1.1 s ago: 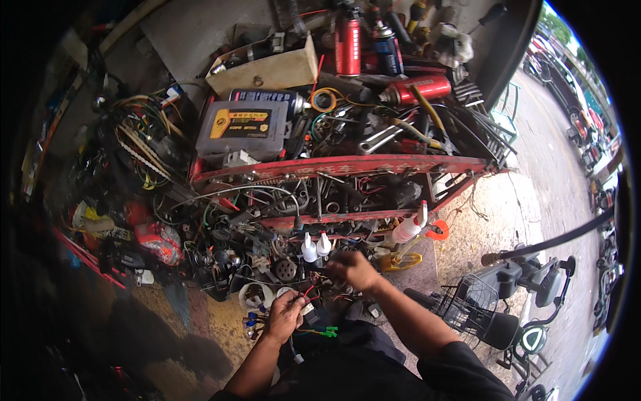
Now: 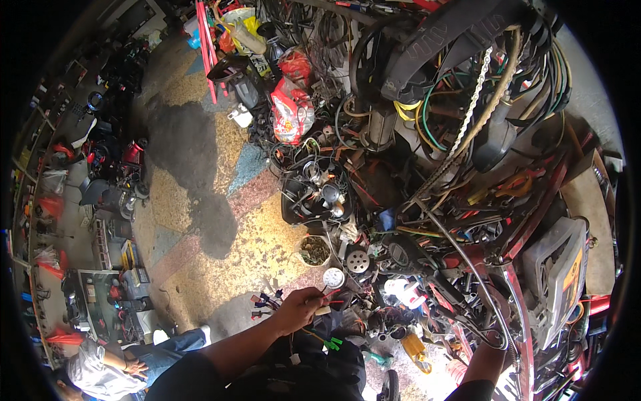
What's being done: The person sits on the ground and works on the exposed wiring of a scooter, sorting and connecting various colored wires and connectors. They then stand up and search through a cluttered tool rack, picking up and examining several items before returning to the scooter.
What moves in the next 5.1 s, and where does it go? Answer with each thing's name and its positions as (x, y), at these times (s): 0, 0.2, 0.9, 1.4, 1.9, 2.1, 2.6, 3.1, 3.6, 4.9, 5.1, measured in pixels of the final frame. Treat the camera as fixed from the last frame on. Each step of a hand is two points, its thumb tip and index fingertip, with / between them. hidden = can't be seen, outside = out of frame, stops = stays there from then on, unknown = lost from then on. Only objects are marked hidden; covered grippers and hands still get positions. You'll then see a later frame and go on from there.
wiring harness with colored connectors: (306, 321) (305, 317) (302, 314) (316, 315) (324, 340) (328, 368) outside outside outside outside outside
black-handled scissors: hidden hidden hidden hidden (471, 380) outside outside outside outside outside outside
left hand: (323, 301)/(325, 304) (320, 293)/(323, 298) (319, 290)/(320, 295) (336, 297)/(336, 302) (349, 328)/(347, 333) (355, 359)/(352, 364) outside outside outside outside outside
right hand: (497, 304)/(499, 305) (497, 303)/(499, 304) (504, 315)/(508, 318) (516, 320)/(517, 324) (488, 389)/(484, 373) outside outside outside outside outside outside

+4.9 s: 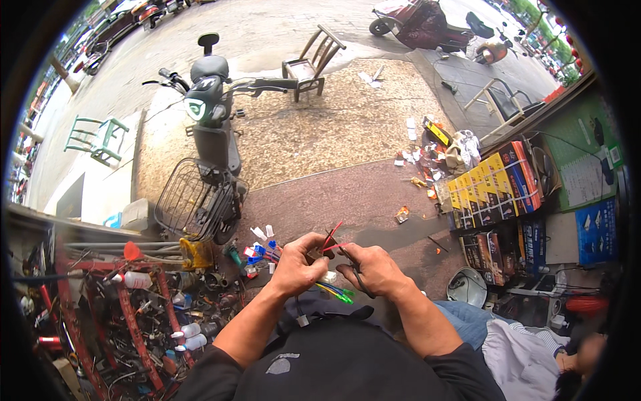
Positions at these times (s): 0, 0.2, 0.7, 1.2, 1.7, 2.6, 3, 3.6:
wiring harness with colored connectors: (317, 276) (322, 243) (338, 179) (359, 128) (351, 95) (330, 51) (319, 47) (296, 40)
black-handled scissors: (350, 262) (352, 231) (360, 171) (370, 125) (360, 91) (334, 50) (323, 46) (305, 36)
left hand: (327, 257)/(330, 245) (332, 218)/(332, 215) (341, 156)/(344, 158) (354, 110)/(358, 112) (344, 81)/(348, 84) (319, 45)/(321, 44) (308, 42)/(312, 41) (288, 35)/(291, 37)
right hand: (340, 269)/(345, 256) (344, 237)/(350, 227) (356, 175)/(362, 168) (370, 124)/(373, 119) (359, 89)/(362, 88) (338, 50)/(336, 56) (323, 46)/(321, 44) (305, 36)/(304, 40)

